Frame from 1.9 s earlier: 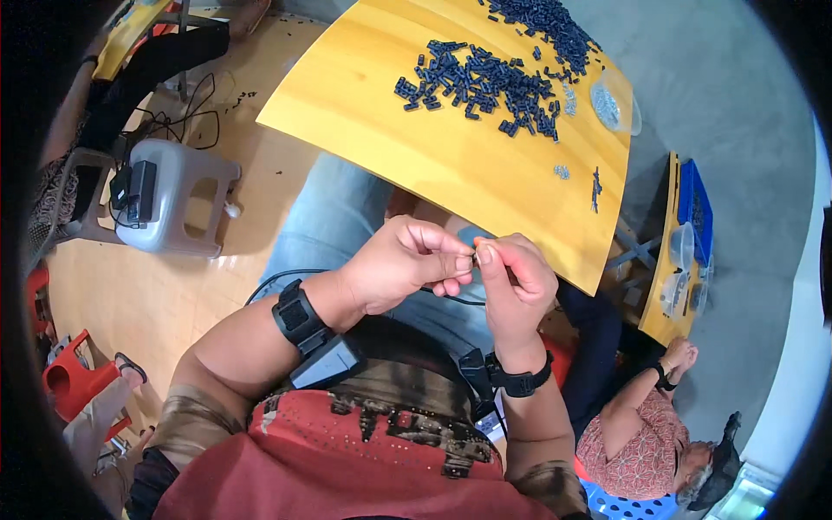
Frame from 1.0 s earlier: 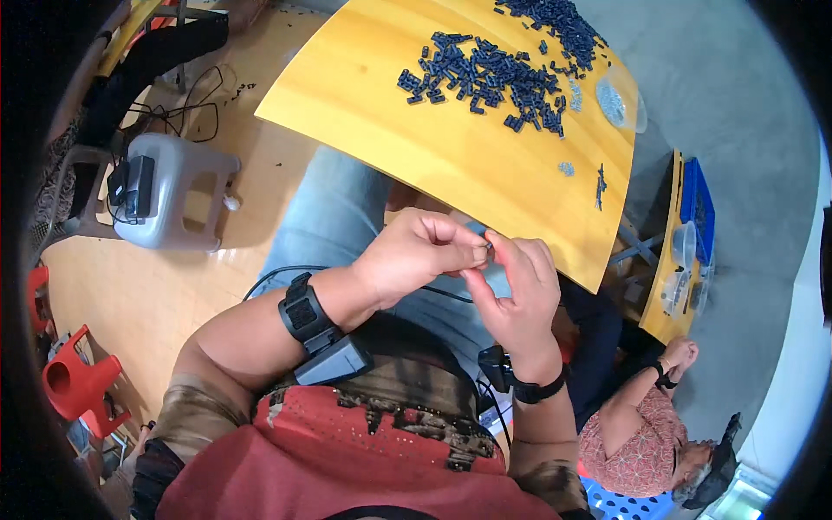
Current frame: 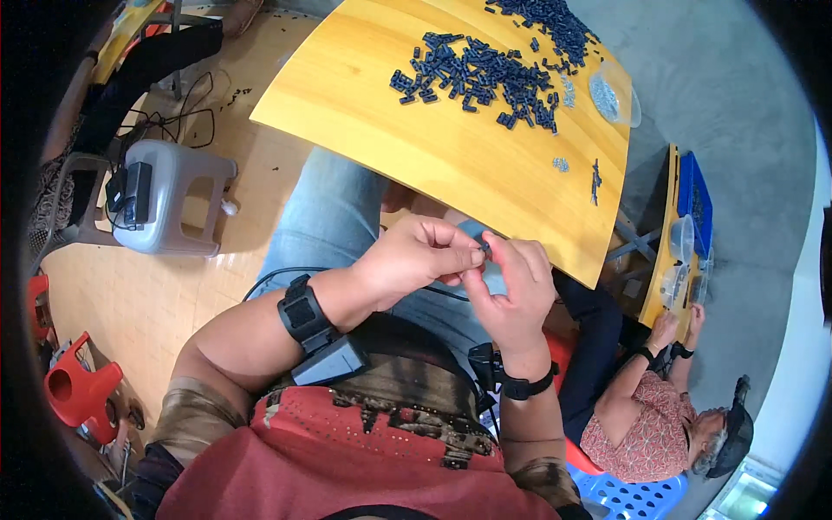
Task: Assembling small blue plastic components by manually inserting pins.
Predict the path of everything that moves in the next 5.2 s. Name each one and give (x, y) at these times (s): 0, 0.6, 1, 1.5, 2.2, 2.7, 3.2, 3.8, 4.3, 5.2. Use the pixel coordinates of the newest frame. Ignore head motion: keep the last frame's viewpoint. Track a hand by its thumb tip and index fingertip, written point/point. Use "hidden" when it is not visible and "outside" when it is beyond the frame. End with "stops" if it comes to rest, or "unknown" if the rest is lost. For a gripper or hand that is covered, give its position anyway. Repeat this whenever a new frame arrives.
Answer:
small dark blue plastic housing: (485, 248) (472, 258) (466, 266) hidden hidden (464, 283) hidden hidden hidden (459, 275)
left hand: (479, 255)/(481, 266) (462, 267)/(464, 271) (459, 275)/(461, 282) (452, 285)/(454, 288) (458, 273)/(457, 281) (457, 286)/(457, 291) (452, 290)/(446, 294) (440, 292)/(440, 291) (444, 305)/(441, 307) (453, 283)/(449, 290)
right hand: (470, 266)/(490, 240) (461, 282)/(481, 262) (454, 289)/(475, 282) (451, 296)/(471, 289) (445, 286)/(468, 278) (450, 294)/(472, 291) (445, 301)/(466, 300) (435, 305)/(457, 302) (440, 312)/(463, 307) (445, 296)/(467, 289)

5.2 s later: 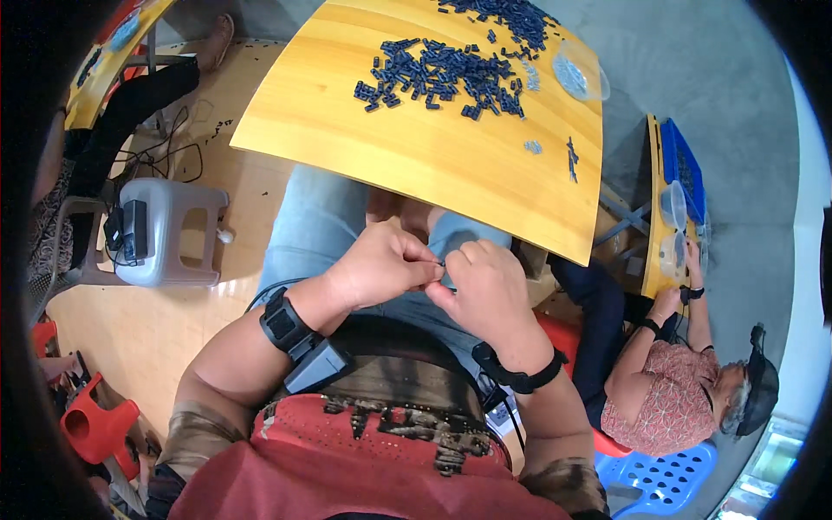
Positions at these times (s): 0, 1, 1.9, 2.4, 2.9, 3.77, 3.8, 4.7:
small dark blue plastic housing: (442, 265) hidden (501, 277) hidden hidden hidden hidden hidden
left hand: (436, 274)/(434, 281) (426, 285)/(426, 286) (431, 259)/(433, 267) (428, 240)/(431, 249) (415, 160)/(428, 162) (415, 143)/(427, 148) (412, 144)/(425, 148) (408, 139)/(424, 140)
right hand: (432, 288)/(452, 278) (426, 304)/(445, 292) (488, 284)/(504, 278) (510, 274)/(509, 276) (521, 299)/(521, 299) (473, 138)/(480, 126) (471, 139)/(479, 126) (474, 152)/(481, 139)

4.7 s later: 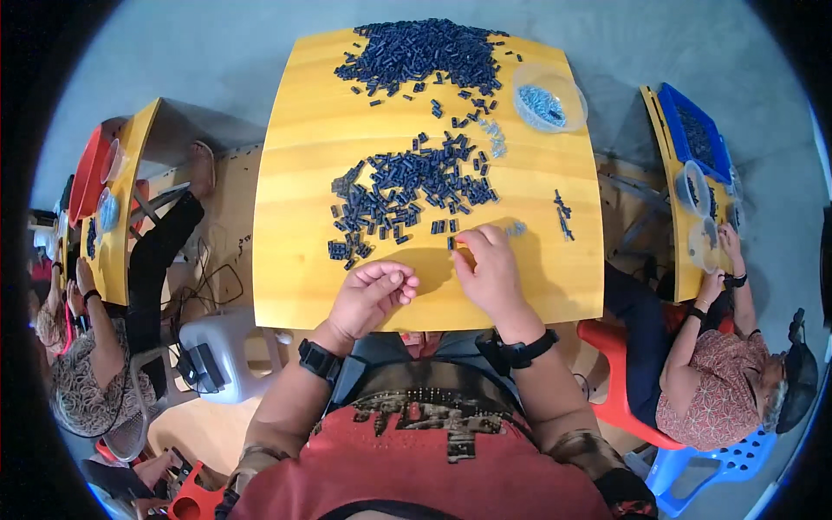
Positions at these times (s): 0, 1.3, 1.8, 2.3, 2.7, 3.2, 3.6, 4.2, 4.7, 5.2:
small dark blue plastic housing: (451, 243) (434, 269) (442, 281) (443, 280) (444, 285) (435, 279) stops
left hand: (391, 278)/(406, 273) (416, 273)/(434, 277) (432, 284)/(443, 283) (428, 280)/(442, 283) (432, 286)/(440, 286) (426, 284)/(436, 284) stops
right hand: (458, 256)/(461, 242) (436, 283)/(438, 265) (444, 297)/(443, 277) (447, 296)/(446, 279) (444, 300)/(444, 284) (514, 258)/(518, 252) (509, 231)/(512, 228) (504, 208)/(507, 205) (499, 209)/(501, 206) (496, 237)/(498, 236)

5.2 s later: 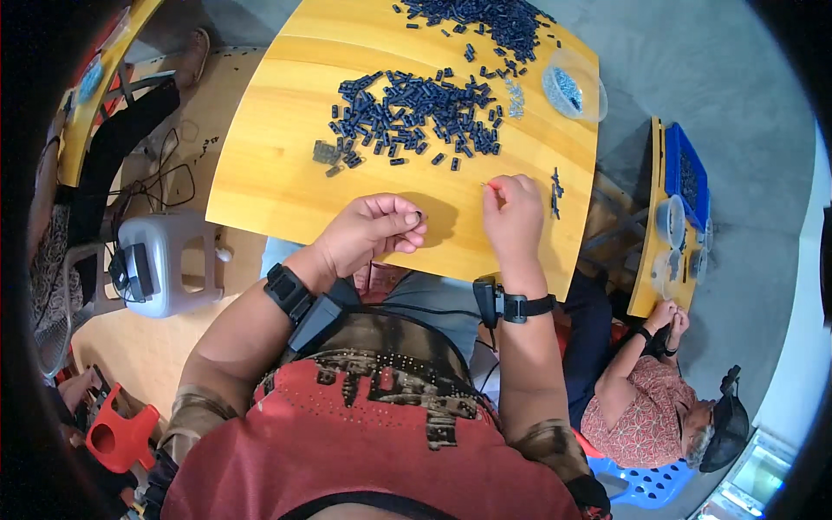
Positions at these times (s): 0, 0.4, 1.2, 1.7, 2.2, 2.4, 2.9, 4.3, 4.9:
small dark blue plastic housing: (420, 214) (420, 214) (430, 230) (432, 243) (437, 233) (439, 232) (438, 234) (425, 222) (411, 212)
left hand: (408, 217)/(417, 220) (407, 217)/(416, 219) (420, 237)/(425, 235) (427, 250)/(429, 247) (428, 240)/(432, 240) (426, 235)/(433, 235) (427, 235)/(435, 236) (415, 227)/(422, 231) (399, 216)/(409, 216)
right hand: (489, 192)/(492, 192) (488, 196)/(491, 193) (441, 243)/(444, 235) (444, 254)/(450, 251) (447, 245)/(447, 231) (456, 244)/(458, 230) (432, 252)/(443, 231) (442, 233)/(450, 219) (477, 168)/(480, 163)

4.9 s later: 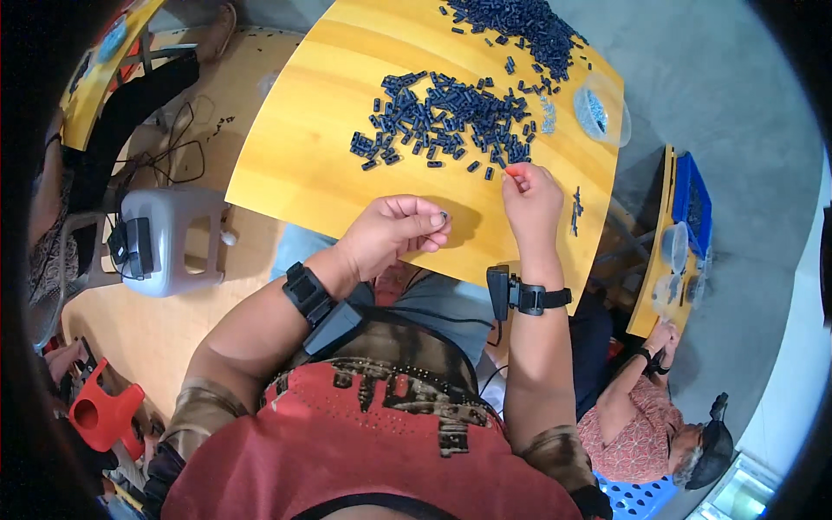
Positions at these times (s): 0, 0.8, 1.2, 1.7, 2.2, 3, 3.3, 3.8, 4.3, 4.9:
small dark blue plastic housing: (443, 216) (447, 221) (440, 219) (442, 221) (441, 221) (442, 222) (442, 222) (443, 222) (446, 230) (449, 264)
small dark blue plastic insert: hidden hidden hidden hidden hidden hidden hidden (497, 137) (459, 237) (459, 264)
left hand: (431, 219)/(440, 220) (435, 224)/(444, 225) (429, 223)/(439, 224) (429, 223)/(439, 224) (427, 223)/(439, 223) (430, 226)/(440, 224) (429, 226)/(439, 224) (430, 226)/(442, 226) (434, 233)/(442, 232) (439, 269)/(445, 267)
right hand: (506, 179)/(510, 176) (468, 176)/(468, 174) (470, 180)/(472, 172) (482, 182)/(490, 165) (491, 178)/(499, 146) (495, 140)/(499, 136) (488, 141)/(495, 136) (495, 146)/(501, 142) (461, 245)/(464, 233) (463, 271)/(466, 262)

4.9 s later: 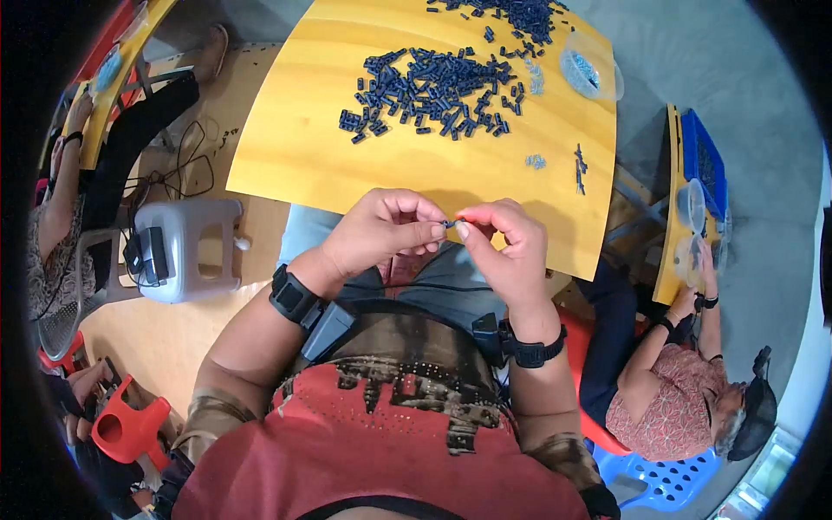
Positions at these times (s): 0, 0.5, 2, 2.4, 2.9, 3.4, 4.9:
small dark blue plastic housing: (445, 225) (442, 234) (440, 219) (440, 231) hidden hidden (441, 247)
left hand: (435, 230)/(442, 229) (432, 241)/(437, 236) (435, 226)/(437, 228) (437, 238)/(440, 250) (426, 250)/(428, 258) (434, 264)/(435, 271) (434, 253)/(436, 263)
right hand: (460, 230)/(462, 220) (462, 241)/(463, 235) (437, 241)/(446, 209) (437, 255)/(443, 228) (433, 267)/(442, 257) (441, 282)/(454, 267) (438, 267)/(451, 255)

